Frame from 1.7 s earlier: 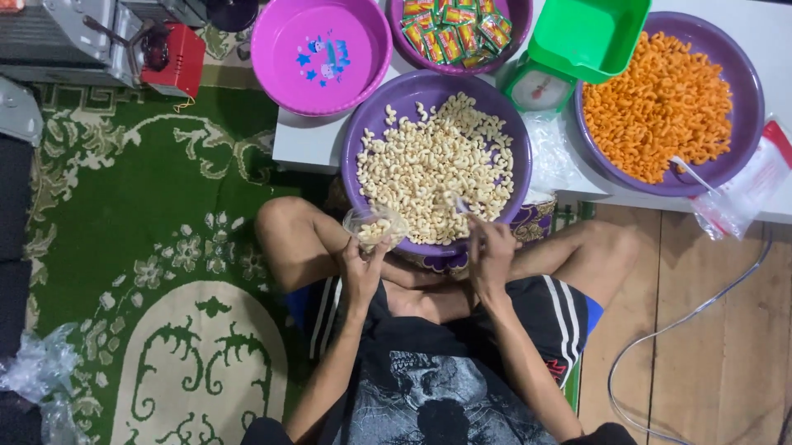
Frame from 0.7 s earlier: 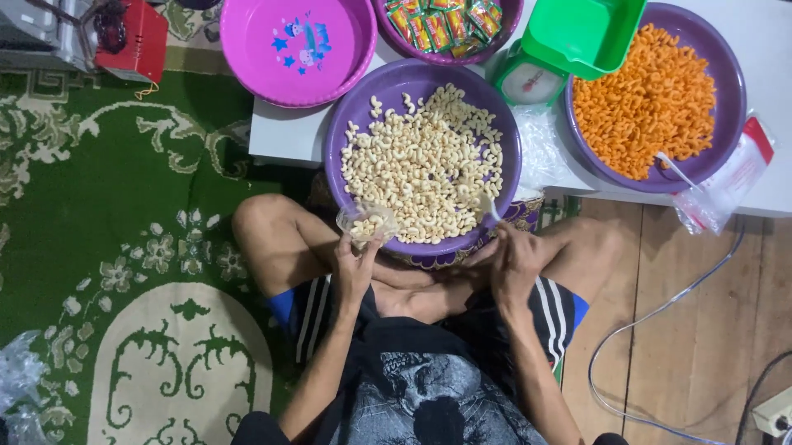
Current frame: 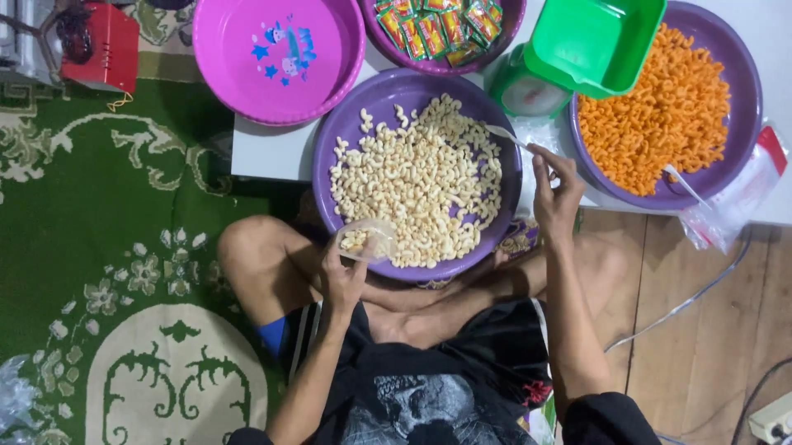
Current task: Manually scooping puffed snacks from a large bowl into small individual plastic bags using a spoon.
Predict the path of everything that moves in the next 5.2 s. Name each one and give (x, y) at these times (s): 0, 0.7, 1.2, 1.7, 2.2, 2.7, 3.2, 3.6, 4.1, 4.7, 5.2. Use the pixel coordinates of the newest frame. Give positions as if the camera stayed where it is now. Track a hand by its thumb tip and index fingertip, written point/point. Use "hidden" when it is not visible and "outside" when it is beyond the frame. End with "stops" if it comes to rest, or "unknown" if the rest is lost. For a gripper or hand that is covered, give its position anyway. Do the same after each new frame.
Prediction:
white plastic spoon: (512, 138) (462, 187) (455, 111) (406, 168) (414, 117) (393, 159) (452, 163) (459, 115) (382, 179) (398, 140) (383, 195)
small clear bag of pale puffed snacks: (364, 241) (367, 201) (348, 200) (325, 203) (321, 220) (304, 228) (350, 239) (364, 234) (313, 222) (315, 253) (311, 264)
left hand: (378, 241)/(361, 231) (390, 200)/(375, 189) (367, 204)/(354, 196) (344, 204)/(330, 205) (339, 213)/(328, 219) (321, 225)/(311, 229) (366, 237)/(351, 230) (377, 231)/(364, 221) (334, 219)/(319, 218) (330, 254)/(318, 253) (324, 266)/(312, 262)
right hand: (537, 158)/(531, 147) (494, 217)/(481, 202) (482, 121)/(474, 117) (430, 182)/(416, 174) (446, 125)/(437, 120) (407, 156)/(404, 157) (483, 177)/(474, 169) (484, 126)/(481, 123) (412, 176)/(415, 181) (429, 140)/(425, 143) (406, 180)/(402, 181)

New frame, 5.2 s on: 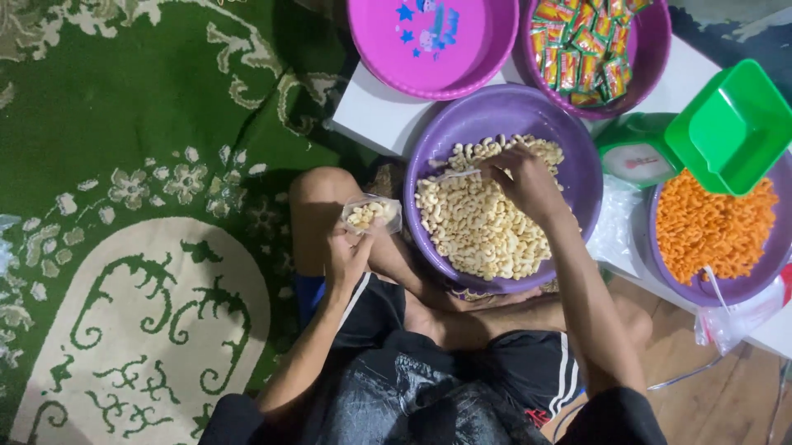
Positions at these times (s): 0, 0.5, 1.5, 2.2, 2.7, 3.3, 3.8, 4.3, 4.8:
white plastic spoon: (458, 174) (537, 235) (534, 234) (551, 226) (578, 158) (545, 212) (585, 159) (564, 161) (575, 192)
small clear bag of pale puffed snacks: (370, 216) (384, 210) (441, 229) (449, 203) (442, 205) (437, 212) (432, 218) (442, 207) (435, 213)
left hand: (384, 224)/(369, 215) (399, 231)/(383, 211) (456, 248)/(443, 230) (466, 218)/(452, 205) (457, 209)/(446, 196) unknown
right hand: (488, 169)/(482, 169) (549, 264)/(546, 257) (527, 255)/(527, 247) (556, 250)/(553, 244) (591, 182)/(588, 176) (584, 186)/(580, 182) (595, 183)/(594, 181) (588, 179)/(582, 179) (595, 213)/(591, 211)

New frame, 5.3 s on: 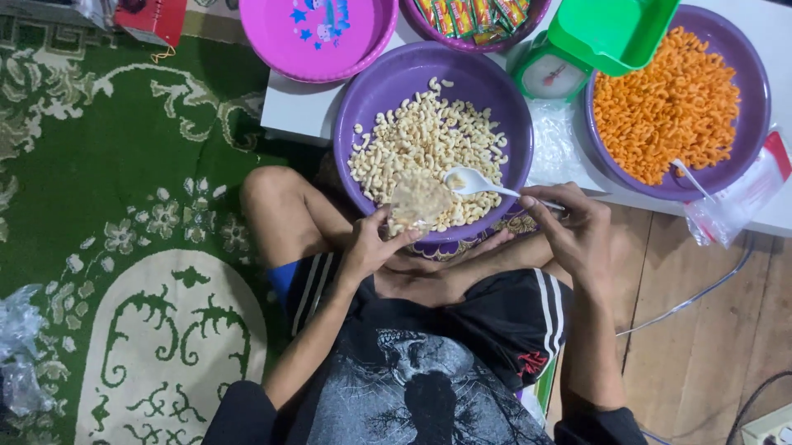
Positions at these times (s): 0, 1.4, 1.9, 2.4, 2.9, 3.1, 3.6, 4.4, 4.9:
small clear bag of pale puffed snacks: (417, 204) (429, 243) (429, 254) (442, 255) (446, 261) (450, 259) (472, 262) (491, 279) (470, 284)
left hand: (426, 235)/(407, 216) (425, 261)/(420, 228) (427, 275)/(426, 241) (438, 278)/(434, 237) (430, 264)/(438, 240) (441, 270)/(439, 243) (471, 287)/(462, 233) (476, 310)/(498, 268) (458, 295)/(475, 257)
right hand: (521, 203)/(522, 192) (499, 211)/(516, 190) (464, 268)/(461, 266) (481, 272)/(480, 267) (467, 305)/(464, 252) (488, 320)/(495, 227) (472, 274)/(478, 264) (489, 288)/(497, 261) (470, 291)/(479, 265)

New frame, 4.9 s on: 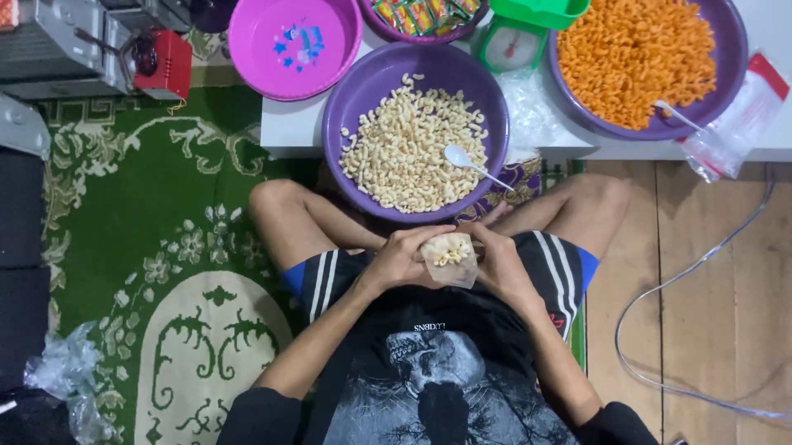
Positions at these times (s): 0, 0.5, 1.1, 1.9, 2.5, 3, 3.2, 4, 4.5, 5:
white plastic spoon: (474, 167) (474, 167) (474, 167) (473, 155) (468, 181) (470, 186) (466, 184) (469, 190) (459, 208) (433, 220)
small clear bag of pale puffed snacks: (449, 257) (421, 253) (377, 230) (333, 208) (341, 210) (345, 213) (347, 210) (355, 206) (409, 219) (410, 221)
left hand: (441, 270)/(450, 230) (408, 262)/(418, 231) (384, 248)/(379, 215) (367, 222)/(341, 208) (369, 223)/(341, 206) (373, 230)/(344, 211) (375, 232)/(347, 214) (383, 222)/(347, 200) (413, 246)/(403, 214) (409, 246)/(401, 212)
right hand: (450, 264)/(453, 236) (473, 263)/(435, 245) (459, 183)/(475, 166) (481, 159)/(482, 154) (475, 182)/(467, 178) (480, 185)/(473, 180) (484, 184)/(477, 178) (492, 187)/(487, 183) (488, 201)/(481, 197) (450, 216)/(435, 213)

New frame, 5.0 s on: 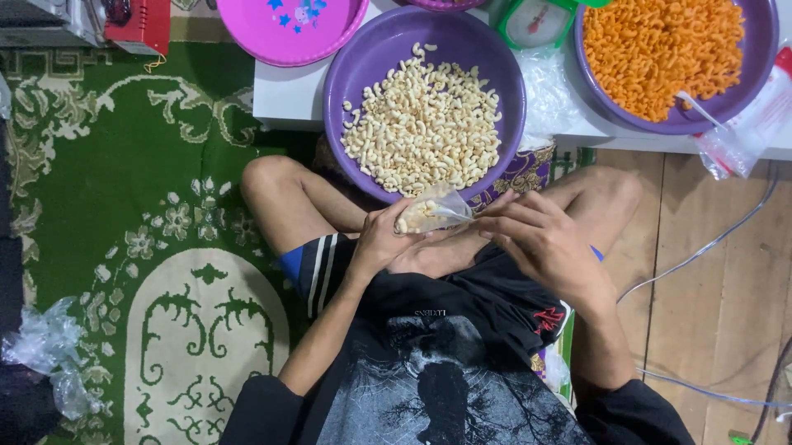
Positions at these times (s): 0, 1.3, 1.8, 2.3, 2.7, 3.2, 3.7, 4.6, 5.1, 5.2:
white plastic spoon: (458, 216) (482, 162) (484, 159) (475, 171) (438, 210) (450, 203) (436, 206) (383, 94) (384, 112) (384, 111)
small clear bag of pale puffed snacks: (431, 213) (341, 194) (348, 186) (417, 199) (423, 201) (427, 203) (424, 204) (319, 192) (322, 183) (321, 183)
left hand: (428, 239)/(421, 203) (371, 206)/(340, 191) (376, 201)/(347, 183) (427, 228)/(413, 204) (434, 239)/(419, 209) (431, 237)/(414, 204) (432, 236)/(422, 202) (344, 194)/(321, 187) (340, 189)/(323, 179) (340, 188)/(325, 180)
right hand: (491, 228)/(476, 225) (509, 170)/(502, 163) (512, 167)/(508, 161) (513, 174)/(506, 171) (465, 215)/(457, 212) (480, 210)/(475, 208) (463, 214)/(454, 213) (404, 88)/(395, 82) (396, 96)/(391, 94) (395, 94)/(392, 93)

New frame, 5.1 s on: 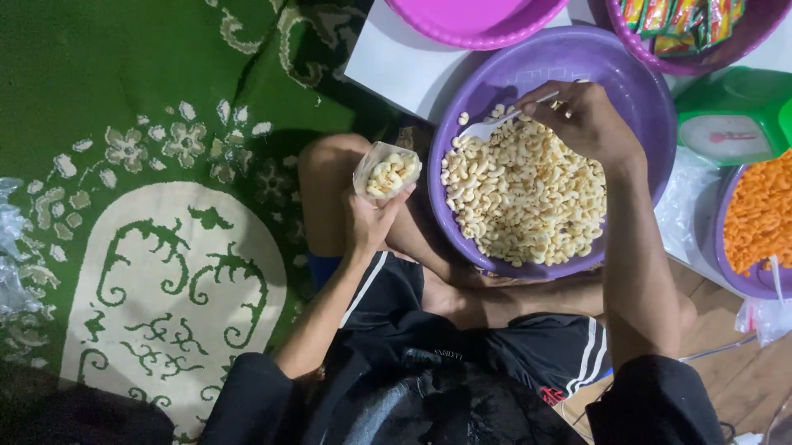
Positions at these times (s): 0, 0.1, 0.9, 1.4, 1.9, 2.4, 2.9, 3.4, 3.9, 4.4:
white plastic spoon: (500, 121) (499, 117) (580, 225) (575, 235) (569, 232) (576, 239) (586, 317) (610, 261) (557, 239) (553, 233)
small clear bag of pale puffed snacks: (387, 173) (387, 173) (422, 205) (434, 211) (438, 221) (448, 227) (491, 255) (420, 198) (412, 204) (423, 216)
left hand: (408, 191)/(390, 168) (409, 190)/(394, 171) (448, 231)/(423, 195) (456, 247)/(435, 210) (462, 253)/(439, 215) (468, 258)/(451, 222) (481, 279)/(493, 240) (444, 230)/(424, 201) (434, 236)/(413, 209) (443, 244)/(420, 211)
right hand: (527, 112)/(522, 104) (526, 107)/(522, 101) (614, 248)/(615, 234) (598, 257)/(598, 244) (598, 250)/(593, 237) (606, 260)/(604, 249) (624, 356)/(618, 356) (638, 293)/(635, 282) (578, 261)/(576, 249) (573, 253)/(571, 244)

